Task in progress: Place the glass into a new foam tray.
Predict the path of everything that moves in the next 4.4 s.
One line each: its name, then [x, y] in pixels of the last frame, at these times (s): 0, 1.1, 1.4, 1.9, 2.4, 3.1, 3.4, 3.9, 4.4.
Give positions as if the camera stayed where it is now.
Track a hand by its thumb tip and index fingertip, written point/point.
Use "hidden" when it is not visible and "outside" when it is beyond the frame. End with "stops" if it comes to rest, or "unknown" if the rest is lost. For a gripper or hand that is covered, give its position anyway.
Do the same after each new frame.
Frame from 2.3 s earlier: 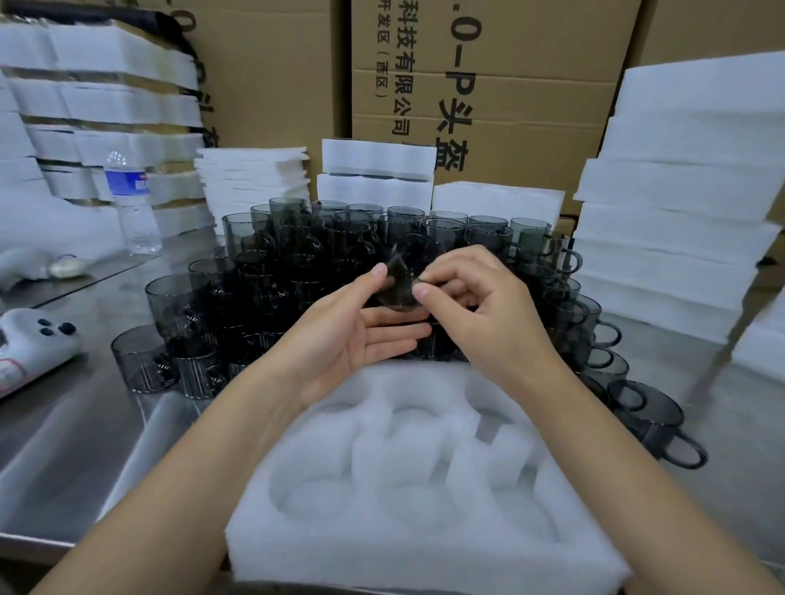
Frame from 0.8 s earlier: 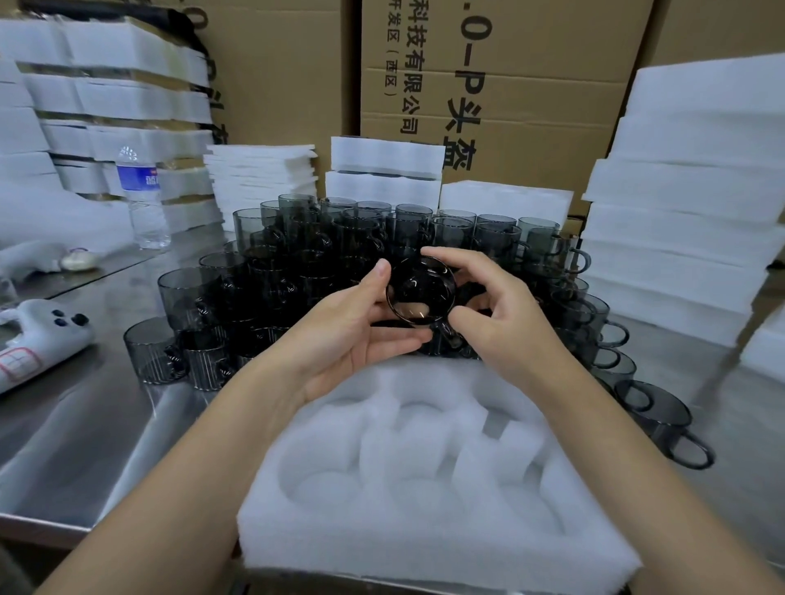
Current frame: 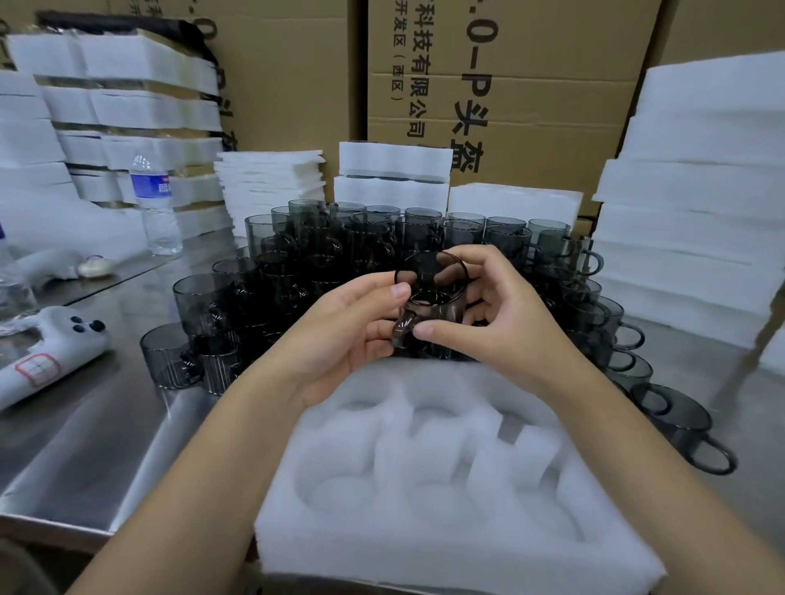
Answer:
smoky gray glass mug: [430, 294] [361, 370] [359, 369] [360, 378] [358, 388] stops
smoky gray glass mug: hidden hidden hidden hidden hidden hidden hidden [437, 266] [447, 303]
left hand: [411, 293]/[428, 279] [339, 345]/[336, 345] [335, 341]/[344, 341] [333, 356]/[351, 355] [339, 382]/[360, 363] [386, 257]/[377, 208] [377, 262]/[403, 223] [380, 295]/[393, 292] [397, 316]/[417, 311]
right hand: [414, 333]/[432, 258] [398, 352]/[377, 352] [391, 358]/[371, 328] [396, 365]/[370, 348] [396, 383]/[377, 379] [396, 381]/[378, 376] [393, 379]/[376, 374] [465, 300]/[479, 329] [439, 276]/[456, 273]

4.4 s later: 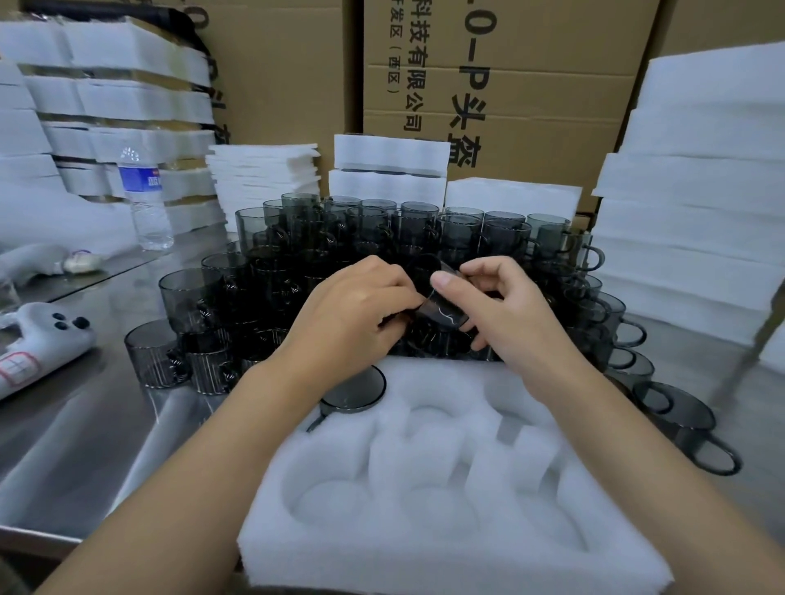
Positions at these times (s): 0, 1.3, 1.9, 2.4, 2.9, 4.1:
smoky gray glass mug: [444, 298] [445, 291] [457, 288] [457, 287] [447, 280] [439, 381]
left hand: [393, 312]/[413, 306] [449, 354]/[444, 244] [450, 345]/[437, 253] [421, 304]/[426, 288] [408, 292]/[420, 291] [441, 358]/[451, 355]
right hand: [436, 270]/[453, 267] [473, 289]/[446, 272] [485, 285]/[460, 267] [482, 294]/[473, 256] [465, 282]/[472, 253] [428, 336]/[443, 352]

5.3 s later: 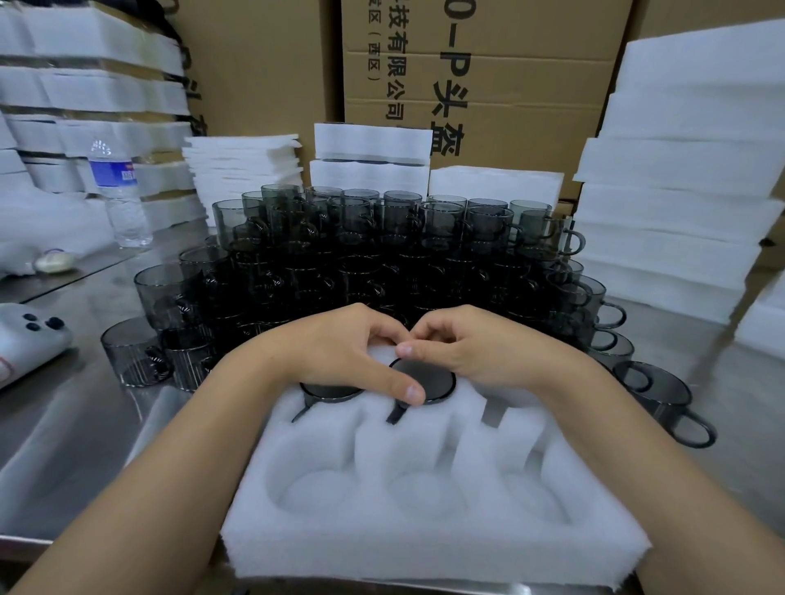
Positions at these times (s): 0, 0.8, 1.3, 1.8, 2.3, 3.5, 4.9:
smoky gray glass mug: hidden [376, 293] [387, 287] [408, 280] [422, 285] [417, 286] [513, 347]
left hand: [426, 399]/[428, 366] [383, 317]/[383, 252] [398, 304]/[394, 255] [403, 317]/[413, 287] [408, 318]/[402, 277] [429, 345]/[417, 263] [430, 364]/[433, 302]
right hand: [387, 348]/[399, 358] [392, 337]/[424, 370] [430, 264]/[425, 309] [430, 251]/[432, 272] [431, 269]/[440, 277] [431, 253]/[428, 274] [493, 329]/[476, 322]

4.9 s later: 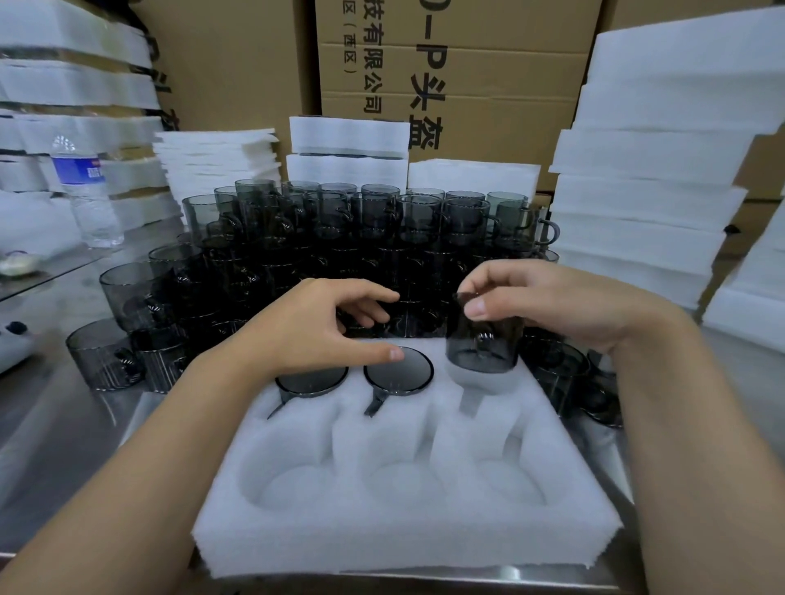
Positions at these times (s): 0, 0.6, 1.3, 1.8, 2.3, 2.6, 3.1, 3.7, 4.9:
smoky gray glass mug: [485, 335] [487, 358] [478, 378] stops
smoky gray glass mug: hidden hidden hidden hidden hidden hidden [376, 299] [410, 285] [415, 283]
left hand: [408, 357]/[410, 295] [400, 346]/[405, 309] [387, 327]/[396, 314] [327, 286]/[347, 286] [375, 326]/[374, 330] [376, 330]/[372, 321] [389, 321]/[380, 279] [393, 338]/[403, 283] [397, 338]/[399, 259]
right hand: [467, 319]/[453, 313] [473, 383]/[460, 342] [388, 312]/[409, 327] [397, 325]/[431, 355] [401, 319]/[427, 354] [401, 321]/[431, 353] [403, 305]/[423, 336] [414, 271]/[420, 265] [396, 318]/[399, 249]

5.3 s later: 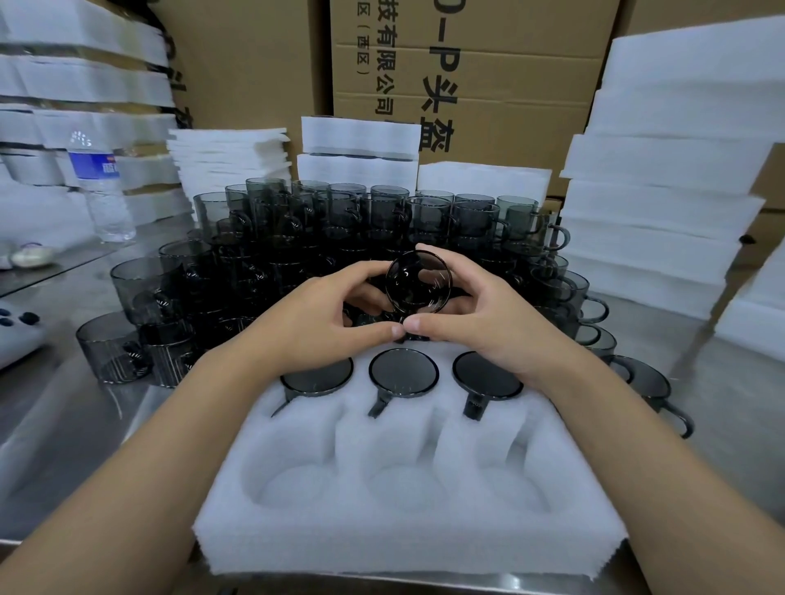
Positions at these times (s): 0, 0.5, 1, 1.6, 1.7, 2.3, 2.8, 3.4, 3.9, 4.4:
smoky gray glass mug: [418, 285] [417, 287] [424, 277] [382, 325] [376, 330] [277, 451] [284, 439] [290, 446] [291, 452] [294, 461]
left hand: [401, 329]/[408, 265] [407, 334]/[411, 264] [378, 282]/[395, 261] [380, 294]/[410, 279] [388, 304]/[405, 281] [373, 318]/[398, 322] [376, 314]/[379, 323] [378, 318]/[407, 302] [347, 270]/[373, 277] [281, 237]/[293, 222]
right hand: [402, 328]/[405, 244] [403, 334]/[408, 248] [406, 315]/[430, 243] [411, 354]/[371, 286] [401, 365]/[384, 326] [299, 471]/[290, 435] [301, 479]/[289, 446] [256, 524]/[245, 385] [280, 488]/[259, 396] [279, 518]/[262, 409]

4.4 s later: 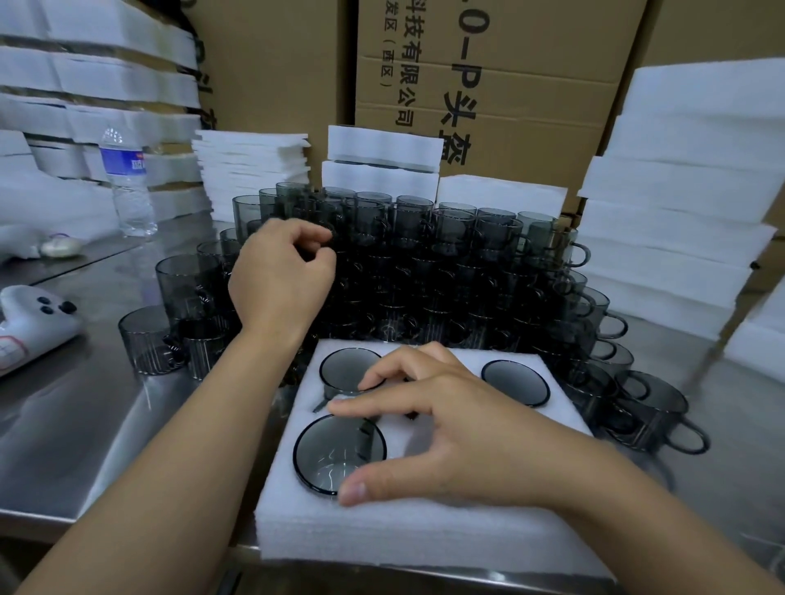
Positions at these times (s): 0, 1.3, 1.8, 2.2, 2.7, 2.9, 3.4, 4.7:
smoky gray glass mug: hidden [405, 297] [440, 304] [444, 304] [449, 309] [448, 309] [447, 306] [427, 302]
left hand: [319, 242]/[331, 228] [413, 320]/[424, 268] [404, 330]/[442, 299] [408, 325]/[428, 249] [422, 336]/[407, 358] [422, 336]/[419, 354] [420, 329]/[417, 347] [382, 280]/[419, 249]
right hand: [337, 506]/[311, 404] [416, 300]/[404, 303] [440, 281]/[439, 277] [451, 269]/[446, 272] [454, 271]/[453, 294] [451, 270]/[451, 293] [452, 272]/[445, 284] [445, 295]/[436, 256]

